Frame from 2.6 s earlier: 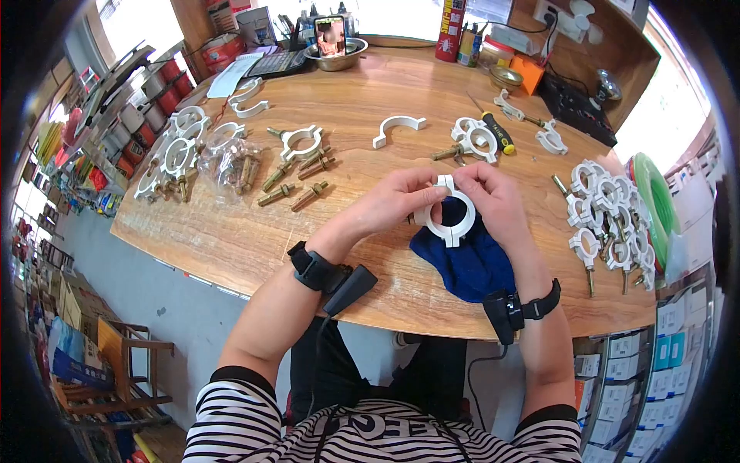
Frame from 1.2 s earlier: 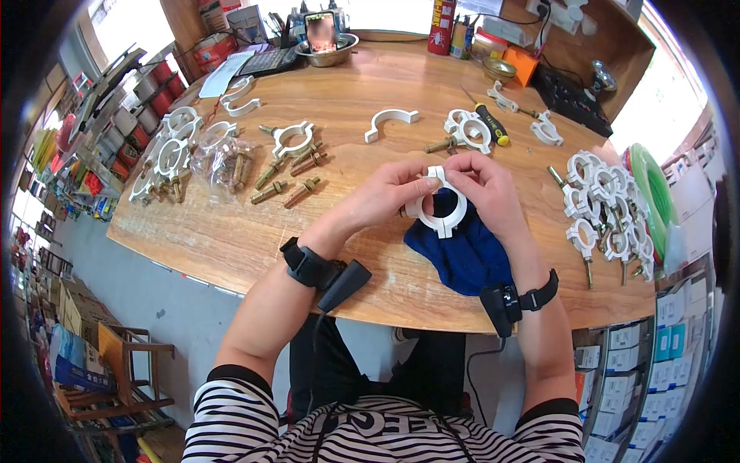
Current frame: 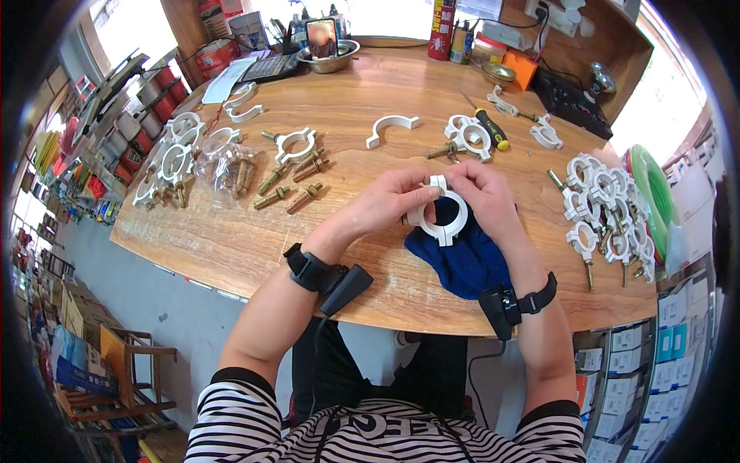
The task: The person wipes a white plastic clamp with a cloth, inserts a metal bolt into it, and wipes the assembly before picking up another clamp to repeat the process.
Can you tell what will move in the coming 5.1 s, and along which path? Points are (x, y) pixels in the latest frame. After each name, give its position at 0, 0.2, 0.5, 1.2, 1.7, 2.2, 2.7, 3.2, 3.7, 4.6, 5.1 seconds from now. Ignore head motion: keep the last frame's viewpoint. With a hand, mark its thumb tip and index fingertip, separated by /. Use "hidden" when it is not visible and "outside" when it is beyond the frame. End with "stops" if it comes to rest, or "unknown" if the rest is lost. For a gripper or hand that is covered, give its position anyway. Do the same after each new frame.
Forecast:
white ring pipe clamp with bolt: (442, 212) (442, 210) (441, 201) (419, 164) (417, 161) stops
left hand: (437, 190)/(444, 193) (437, 188)/(443, 192) (432, 176)/(442, 182) (396, 138)/(410, 146) stops
right hand: (449, 177)/(446, 175) (452, 174)/(447, 172) (461, 161)/(454, 165) (451, 178)/(451, 179) (452, 173)/(449, 173) (447, 177)/(446, 175) (451, 170)/(449, 175) stops

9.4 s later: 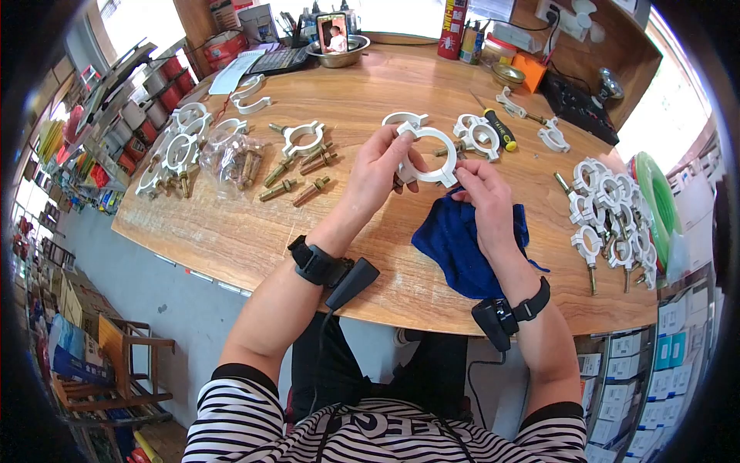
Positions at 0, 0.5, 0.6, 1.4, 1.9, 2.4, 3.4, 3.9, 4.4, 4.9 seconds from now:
white ring pipe clamp with bolt: (428, 156) (426, 155) (427, 156) (428, 157) (447, 191) (453, 204) (451, 204) (407, 127) (401, 131) (409, 141)
right hand: (463, 167)/(454, 167) (462, 168)/(454, 169) (462, 168)/(454, 169) (460, 169)/(454, 171) (470, 164)/(463, 163) (462, 170)/(458, 173) (462, 171)/(458, 170) (457, 170)/(446, 174) (424, 195)/(415, 205) (412, 216)/(406, 222)

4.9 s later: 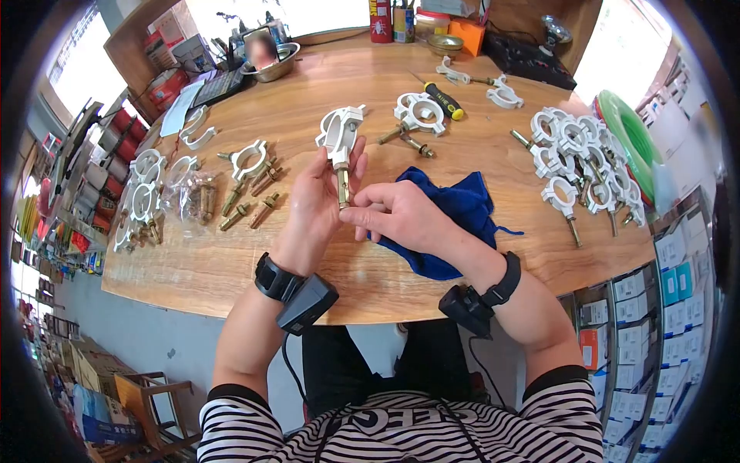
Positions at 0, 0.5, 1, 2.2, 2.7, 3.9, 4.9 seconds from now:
white ring pipe clamp with bolt: (341, 138) (326, 143) (332, 144) (343, 136) (361, 144) (379, 141) (381, 145)
dark blue cloth: (439, 222) (439, 222) (443, 221) (390, 199) (394, 203) (409, 207) (402, 206)
left hand: (319, 149)/(346, 138) (317, 150)/(334, 151) (313, 147)/(334, 154) (332, 135)/(349, 155) (350, 146)/(350, 185) (389, 174)/(378, 141) (374, 162)/(378, 167)
right hand: (352, 214)/(351, 220) (496, 193)/(507, 201) (508, 212)/(508, 220) (359, 173)/(350, 159) (377, 158)/(388, 136) (383, 162)/(384, 146) (399, 152)/(404, 157)

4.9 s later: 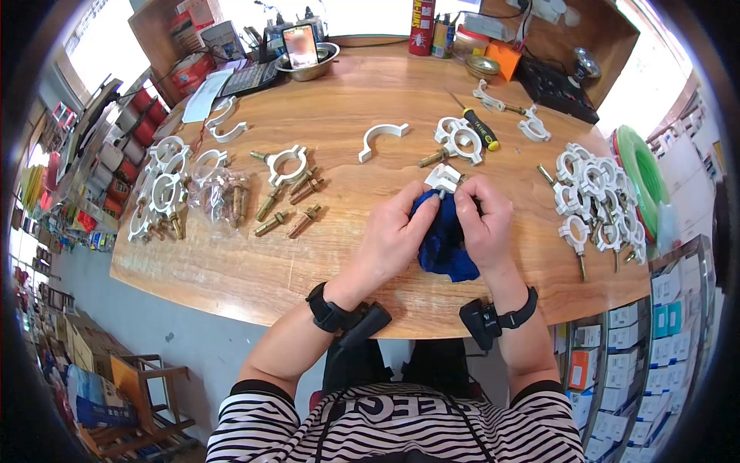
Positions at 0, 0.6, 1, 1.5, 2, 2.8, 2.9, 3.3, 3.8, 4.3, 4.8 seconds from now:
white ring pipe clamp with bolt: (442, 184) (430, 180) (431, 178) (435, 181) (437, 181) (415, 183) (410, 182) (419, 185) (427, 184) (425, 187) (404, 170)
dark blue cloth: (446, 237) (445, 237) (446, 239) (447, 238) (446, 237) (478, 221) (486, 216) (480, 226) (445, 228) (432, 233) (438, 218)
left hand: (435, 201)/(433, 202) (423, 199)/(425, 195) (425, 196)/(430, 190) (426, 196)/(430, 200) (427, 196)/(428, 204) (431, 193)/(427, 187) (425, 193)/(421, 186) (428, 193)/(424, 172) (433, 204)/(427, 169) (435, 209)/(431, 159) (391, 182)/(396, 131)
right hand: (457, 194)/(461, 199) (443, 198)/(452, 199) (439, 203)/(449, 201) (444, 198)/(452, 195) (450, 192)/(459, 194) (531, 186)/(510, 170) (543, 183)/(525, 161) (509, 179)/(485, 171) (480, 201)/(440, 211) (430, 222)/(426, 209) (490, 201)/(417, 201)

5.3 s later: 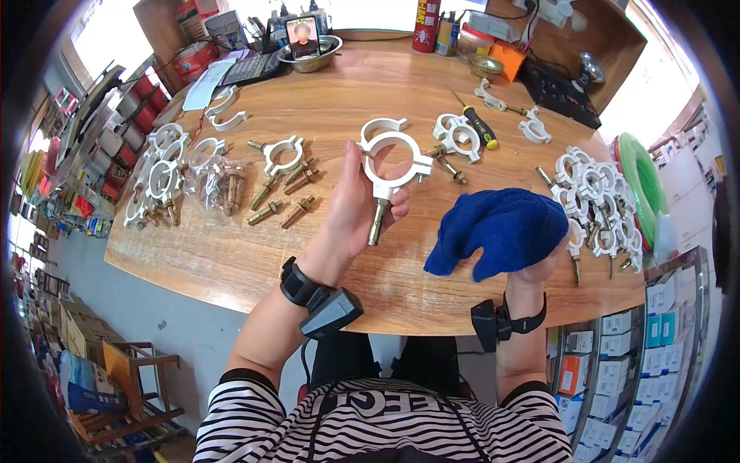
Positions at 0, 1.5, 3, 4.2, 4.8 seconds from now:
white ring pipe clamp with bolt: (393, 164) (429, 216) (435, 218) (434, 184) (366, 143)
dark blue cloth: (499, 230) (484, 229) (482, 231) (464, 241) (466, 219)
left hand: (351, 142)/(398, 141) (401, 169)/(443, 207) (441, 209)/(442, 221) (406, 171)/(423, 197) (364, 144)/(378, 179)
right hand: (518, 244)/(506, 210) (444, 201)/(438, 191) (457, 217)/(447, 188) (425, 220)/(434, 193) (438, 196)/(441, 180)

